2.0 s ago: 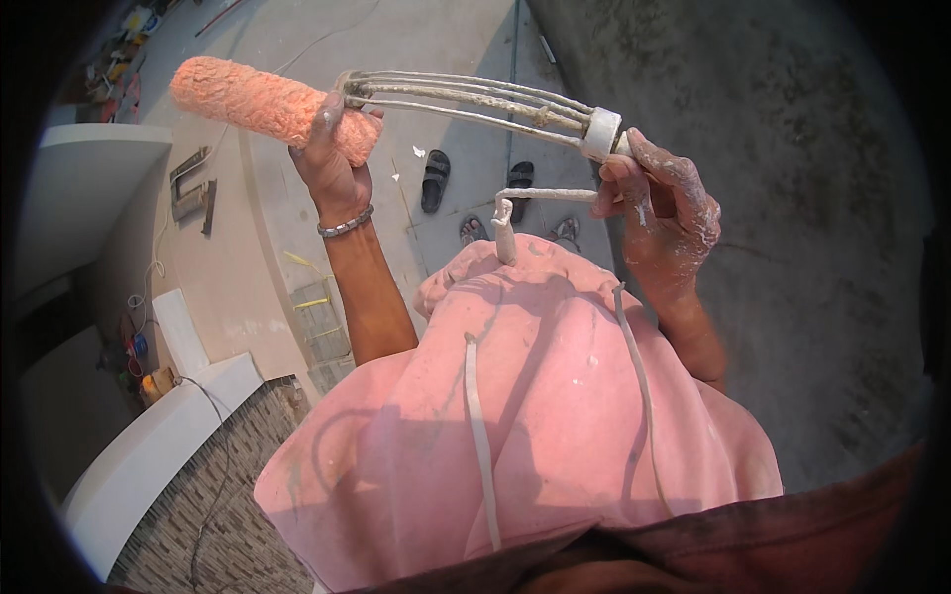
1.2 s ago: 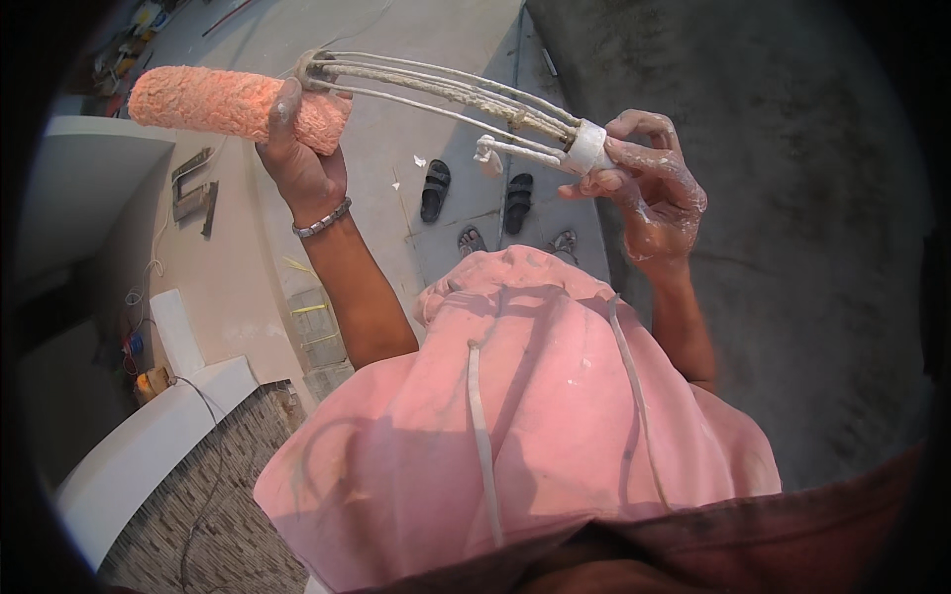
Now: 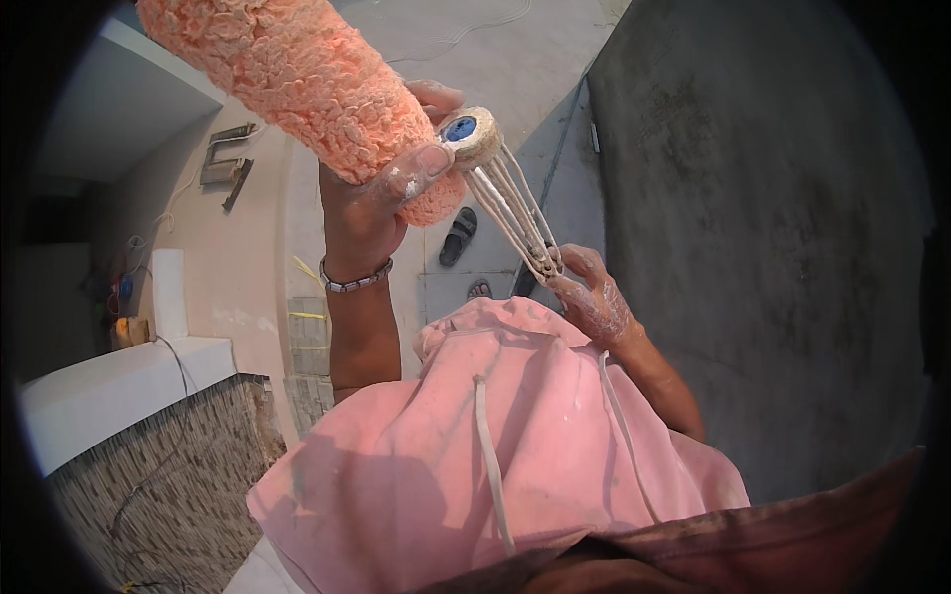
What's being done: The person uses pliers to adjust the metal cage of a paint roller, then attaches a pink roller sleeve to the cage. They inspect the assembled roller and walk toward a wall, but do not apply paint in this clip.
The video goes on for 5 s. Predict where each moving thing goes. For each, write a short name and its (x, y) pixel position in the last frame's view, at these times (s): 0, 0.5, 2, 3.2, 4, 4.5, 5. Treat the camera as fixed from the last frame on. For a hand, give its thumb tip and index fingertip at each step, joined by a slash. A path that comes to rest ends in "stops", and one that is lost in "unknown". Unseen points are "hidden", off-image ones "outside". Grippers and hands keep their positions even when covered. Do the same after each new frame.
pink fluffy roller sleeve: (312, 82) (256, 83) outside outside outside stops
white wire-cage paint roller frame: (513, 208) (460, 210) outside outside outside outside outside
left hand: (427, 150)/(420, 95) (299, 142)/(334, 89) outside outside outside outside outside
right hand: (554, 296)/(539, 274) (543, 284)/(538, 246) (385, 0)/(389, 21) outside outside outside outside

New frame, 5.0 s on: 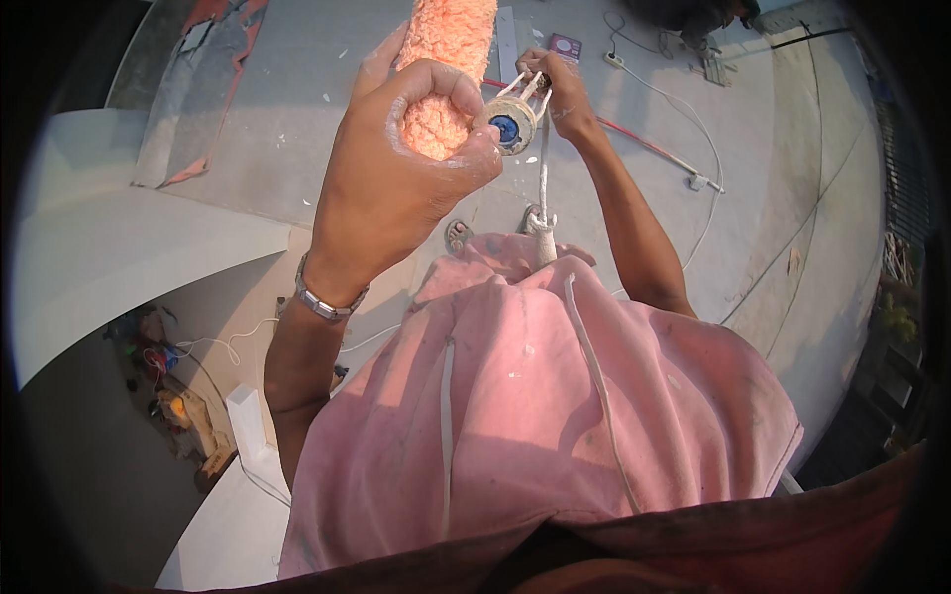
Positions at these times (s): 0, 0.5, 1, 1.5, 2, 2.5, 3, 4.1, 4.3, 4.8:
pink fluffy roller sleeve: (449, 45) (458, 51) (461, 45) (511, 48) (513, 44) (506, 34) (481, 43) (351, 108) (296, 146) (285, 160)
white wire-cage paint roller frame: (529, 98) (525, 89) (522, 83) (547, 102) (544, 99) (553, 86) (528, 87) (419, 125) (366, 118) (357, 96)
left hand: (481, 139)/(468, 116) (471, 101)/(462, 101) (465, 116)/(463, 106) (538, 113)/(522, 99) (551, 110)/(524, 93) (546, 91)/(521, 83) (519, 83)/(506, 92) (310, 254)/(341, 184) (270, 261)/(284, 190) (291, 253)/(280, 190)
right hand: (535, 56)/(533, 78) (549, 56)/(541, 56) (545, 49)/(536, 48) (524, 55)/(511, 53) (530, 62)/(532, 44) (571, 70)/(543, 52) (534, 81)/(531, 58) (508, 251)/(501, 245) (496, 232)/(499, 219) (510, 199)/(516, 186)

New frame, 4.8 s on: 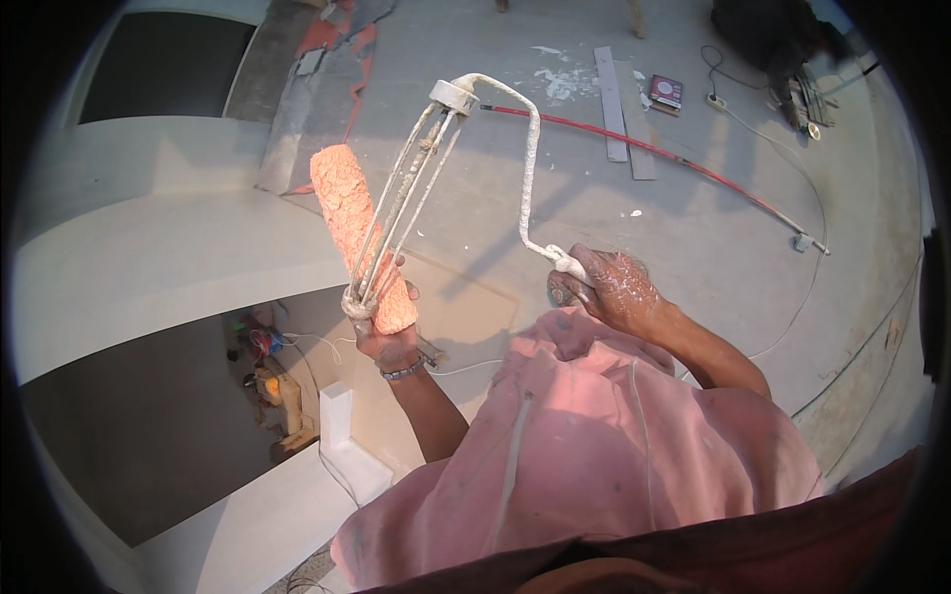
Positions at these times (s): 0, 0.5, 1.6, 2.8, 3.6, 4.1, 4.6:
pink fluffy roller sleeve: (358, 235) (353, 207) (356, 187) (373, 279) (356, 279) (339, 299) (350, 274)
white wire-cage paint roller frame: (416, 181) (460, 156) (484, 149) (494, 46) (409, 33) (450, 85) (441, 121)
left hand: (358, 315)/(358, 256) (396, 258)/(367, 231) (449, 244)/(397, 213) (311, 353)/(335, 305) (289, 352)/(326, 299) (286, 363)/(304, 283) (309, 335)/(328, 272)
right hand: (563, 283)/(573, 268) (572, 275)/(583, 265) (585, 267)/(600, 268) (621, 190)/(636, 178) (610, 164)/(619, 138) (601, 223)/(593, 187) (560, 284)/(556, 247)

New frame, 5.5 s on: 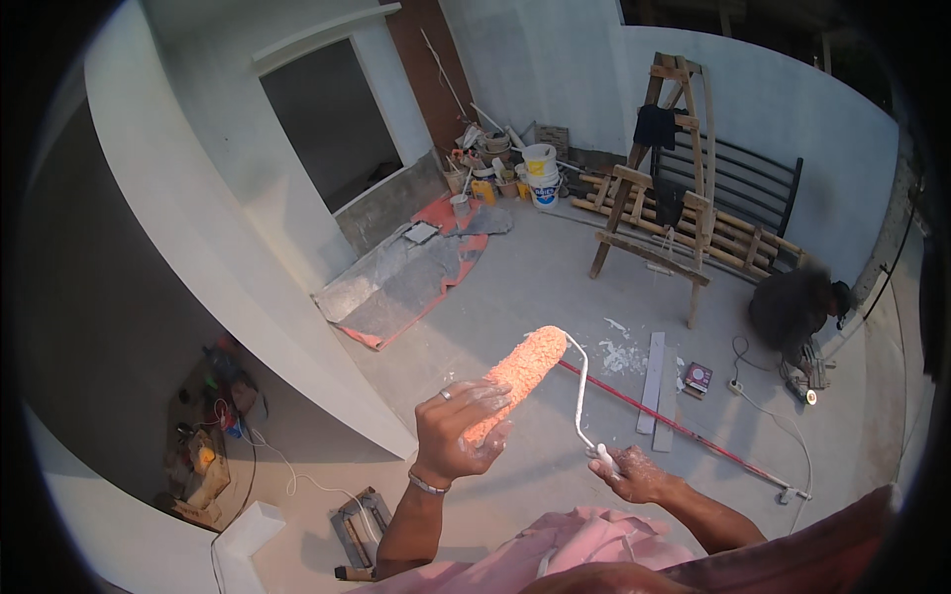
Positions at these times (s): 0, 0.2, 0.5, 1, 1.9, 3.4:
pink fluffy roller sleeve: (516, 377) (518, 367) (496, 381) (495, 363) (585, 418) (698, 364)
white wire-cage paint roller frame: (582, 379) (605, 351) (606, 362) (607, 365) (644, 447) (647, 462)
left hand: (501, 419)/(501, 398) (450, 389)/(471, 377) (389, 397)/(416, 376) (414, 376)/(434, 367) (486, 385)/(499, 384) (653, 392)/(645, 365)
right hand: (592, 469)/(599, 463) (592, 461)/(601, 454) (580, 449)/(592, 436) (581, 452)/(592, 418) (663, 351)/(625, 406) (739, 320)/(733, 335)

